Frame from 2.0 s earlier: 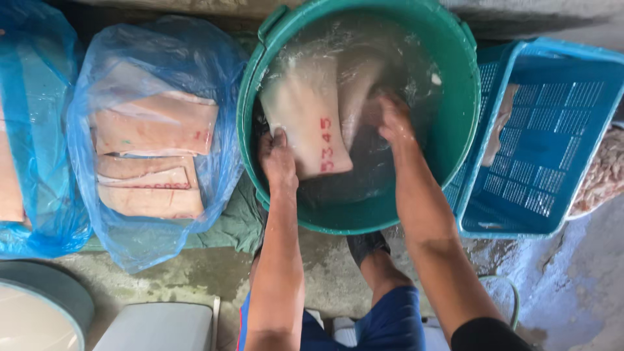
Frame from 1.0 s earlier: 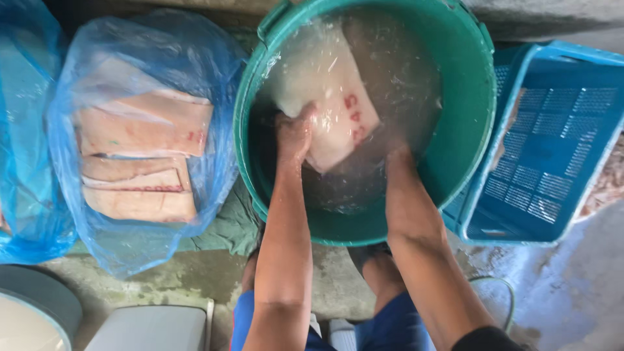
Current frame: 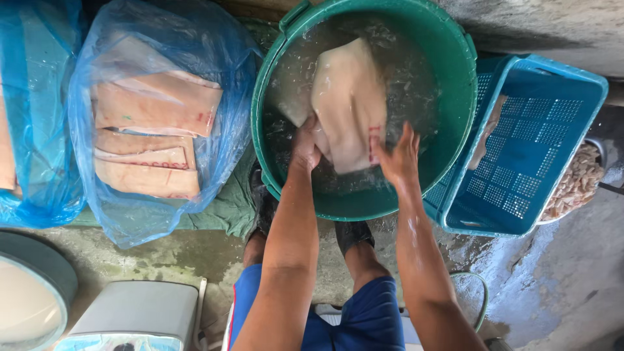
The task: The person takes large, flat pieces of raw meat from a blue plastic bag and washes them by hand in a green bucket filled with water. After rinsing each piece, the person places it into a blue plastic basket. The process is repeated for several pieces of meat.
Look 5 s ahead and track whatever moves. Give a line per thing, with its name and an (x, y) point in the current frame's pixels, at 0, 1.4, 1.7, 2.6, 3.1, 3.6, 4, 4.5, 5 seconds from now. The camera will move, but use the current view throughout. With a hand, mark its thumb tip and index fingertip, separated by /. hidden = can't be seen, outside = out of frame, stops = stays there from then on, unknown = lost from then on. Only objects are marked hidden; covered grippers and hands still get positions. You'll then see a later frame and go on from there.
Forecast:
pork skin slab with red number stamp: (347, 105) (431, 203) (414, 219) (347, 133) (334, 108) (323, 104) (408, 132) (363, 95) (351, 83)
left hand: (314, 114)/(325, 111) (325, 110)/(322, 112) (326, 115)/(329, 116) (328, 118)/(322, 121) (323, 111)/(314, 111) (323, 136)/(310, 127) (414, 163)/(383, 122) (349, 136)/(338, 128) (323, 134)/(312, 136)
right hand: (370, 143)/(406, 120) (487, 223)/(507, 200) (479, 187)/(492, 166) (354, 115)/(355, 113) (344, 122)/(364, 104) (343, 137)/(350, 122) (439, 176)/(473, 133) (378, 147)/(387, 133) (351, 137)/(359, 130)

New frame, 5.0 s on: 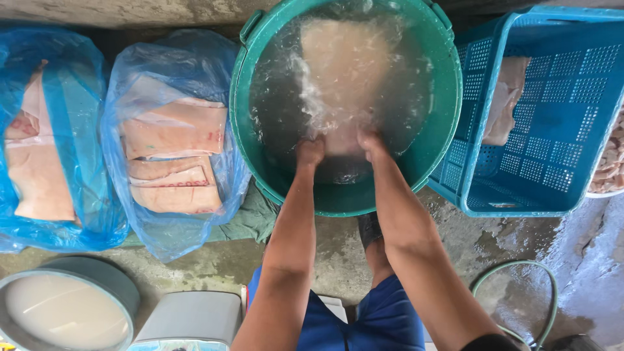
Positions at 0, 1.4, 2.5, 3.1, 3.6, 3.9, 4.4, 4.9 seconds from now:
pork skin slab with red number stamp: (343, 78) (583, 191) (488, 132) (499, 124) stops
left hand: (322, 132)/(314, 137) (570, 201)/(557, 207) (491, 179)/(499, 154) (500, 130)/(529, 98) (318, 111)/(297, 90) (326, 111)/(315, 107) (321, 108)/(315, 110) (308, 109)/(307, 113)
right hand: (349, 131)/(358, 123) outside (497, 160)/(498, 157) (514, 130)/(522, 111) (363, 88)/(395, 69) (350, 95)/(375, 80) (359, 98)/(369, 92) (320, 88)/(319, 80)

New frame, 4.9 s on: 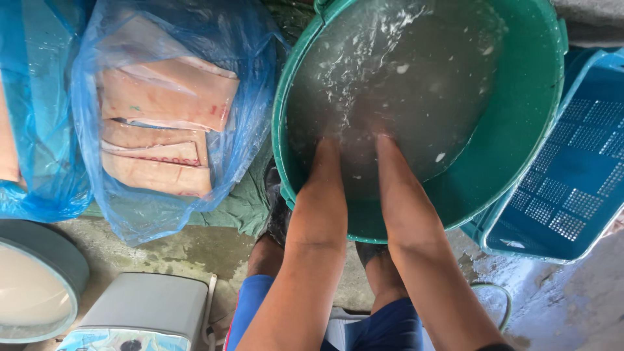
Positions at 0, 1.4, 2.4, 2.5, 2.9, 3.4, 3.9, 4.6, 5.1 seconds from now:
long peach pork skin slab: hidden (411, 101) (392, 115) (389, 117) (436, 113) (353, 105) (341, 126) (379, 125) (375, 86)
left hand: (332, 102)/(326, 105) (369, 98)/(392, 104) (391, 138)/(392, 104) (394, 140)/(396, 105) (352, 146)/(351, 135) (334, 180)/(328, 155) (339, 149)/(343, 147) (390, 122)/(359, 79) (343, 75)/(341, 80)
right hand: (359, 83)/(357, 73) (464, 174)/(483, 157) (389, 141)/(418, 92) (395, 131)/(415, 94) (503, 98)/(507, 82) (402, 85)/(427, 63) (339, 105)/(354, 71) (415, 137)/(413, 118) (426, 81)/(436, 76)

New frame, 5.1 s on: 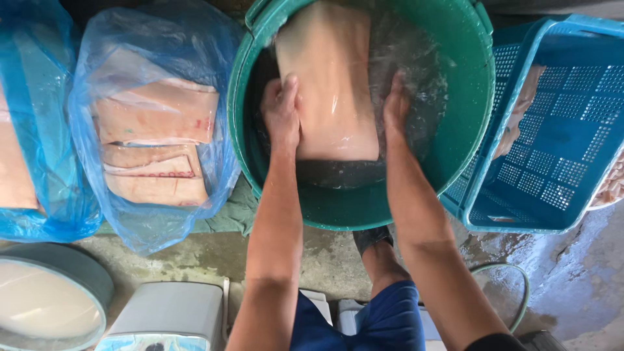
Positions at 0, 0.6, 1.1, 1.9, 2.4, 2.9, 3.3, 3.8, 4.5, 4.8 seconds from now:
long peach pork skin slab: (330, 88) (330, 93) (336, 100) (306, 113) (297, 105) (261, 97) (272, 87) (303, 97) (278, 116) (353, 84)
long pale pork skin slab with red mark: hidden hidden hidden (343, 152) (343, 152) (345, 160) (346, 165) (348, 171) (350, 166) (347, 180)
left hand: (298, 83)/(299, 87) (322, 118)/(302, 96) (316, 111)/(298, 94) (283, 95)/(271, 90) (278, 102)/(267, 93) (281, 114)/(274, 109) (284, 120)/(278, 112) (312, 119)/(309, 115) (273, 109)/(266, 106) (298, 131)/(277, 132)
right hand: (385, 76)/(395, 69) (327, 111)/(337, 105) (301, 119)/(310, 110) (382, 109)/(393, 97) (348, 115)/(350, 107) (329, 85)/(339, 73) (326, 88)/(337, 76) (339, 104)/(349, 93) (375, 131)/(381, 122) (385, 157)/(385, 134)

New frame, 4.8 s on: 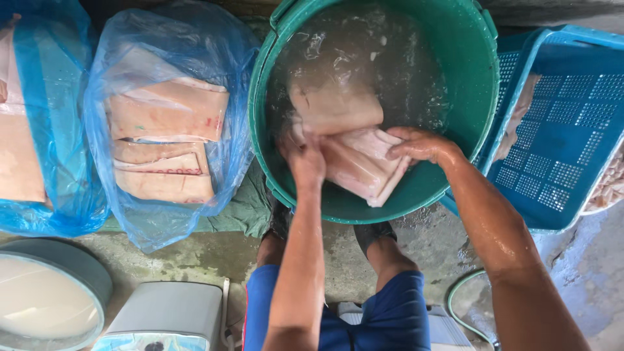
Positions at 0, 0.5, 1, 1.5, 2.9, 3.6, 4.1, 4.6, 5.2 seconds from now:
long pale pork skin slab with red mark: (363, 164) (374, 162) (374, 137) (362, 123) (359, 125) (348, 145) (353, 143) (343, 113) (413, 161)
left hand: (306, 126)/(284, 129) (345, 129)/(352, 126) (347, 123)/(345, 117) (357, 146)/(340, 119) (315, 116)/(292, 100) (319, 111)/(319, 107) (331, 113)/(332, 109) (337, 109)/(337, 113) (284, 103)/(287, 105)
right hand: (389, 153)/(388, 132) (394, 180)/(389, 135) (382, 154)/(375, 132) (376, 131)/(380, 122) (346, 149)/(357, 98) (348, 148)/(348, 118) (339, 123)/(339, 113) (351, 113)/(352, 107) (472, 178)/(475, 138)

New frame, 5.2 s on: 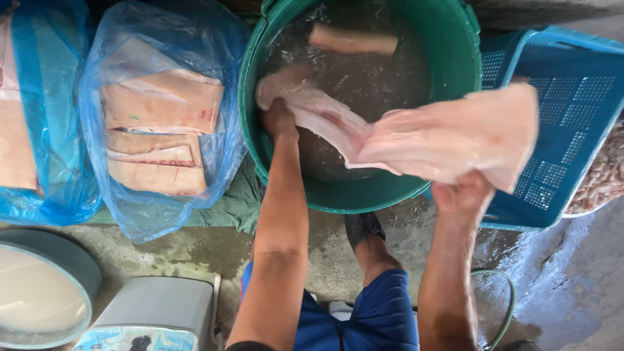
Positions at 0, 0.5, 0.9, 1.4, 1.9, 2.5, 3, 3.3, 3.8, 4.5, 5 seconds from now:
long peach pork skin slab: (353, 40) (353, 40) (353, 40) (353, 40) (353, 40) (353, 40) (353, 40) (379, 56) (380, 87) hidden hidden
long pale pork skin slab with red mark: (390, 138) (353, 125) (329, 95) (349, 117) (314, 101) (333, 85) (326, 91) (329, 90) (320, 110) (374, 172) (519, 209)
left hand: (279, 96)/(282, 99) (313, 102)/(310, 101) (319, 108)/(326, 106) (323, 103)/(334, 109) (301, 90)/(309, 96) (339, 117)/(328, 118) (307, 79)/(312, 82) (297, 85)/(294, 103) (313, 110)/(302, 129) (383, 205)/(359, 157) (541, 303)/(523, 232)
right hand: (455, 169)/(460, 131) (380, 168)/(387, 157) (328, 106)/(333, 95) (387, 61)/(406, 51) (372, 80)/(376, 73) (353, 104)/(353, 103) (369, 101)/(372, 87) (344, 100)/(343, 93) (336, 161)/(343, 125) (415, 202)/(428, 173) (547, 262)/(577, 237)

